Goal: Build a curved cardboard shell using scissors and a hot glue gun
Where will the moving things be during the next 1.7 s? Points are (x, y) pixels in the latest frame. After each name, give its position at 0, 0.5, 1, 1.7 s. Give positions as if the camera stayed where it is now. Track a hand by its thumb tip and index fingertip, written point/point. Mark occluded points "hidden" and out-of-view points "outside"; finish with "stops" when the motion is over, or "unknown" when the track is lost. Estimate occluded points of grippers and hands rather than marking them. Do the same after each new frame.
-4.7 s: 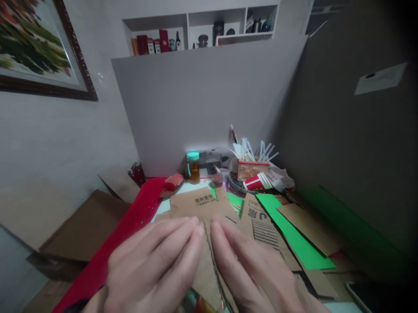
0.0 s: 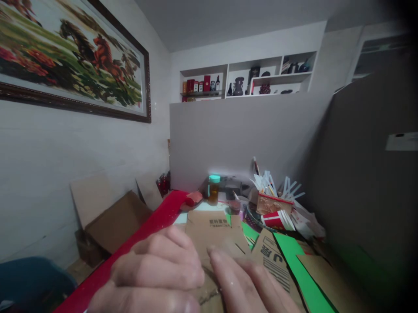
brown cardboard shell with pointed segments: hidden (223, 303) (220, 261) (249, 230)

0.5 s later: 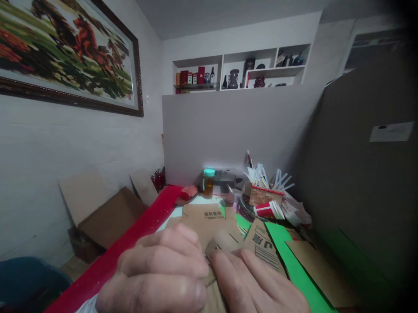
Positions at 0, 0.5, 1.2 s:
brown cardboard shell with pointed segments: (213, 291) (213, 251) (242, 221)
left hand: outside/(216, 306) (206, 223)/(209, 181) (182, 198)/(188, 195)

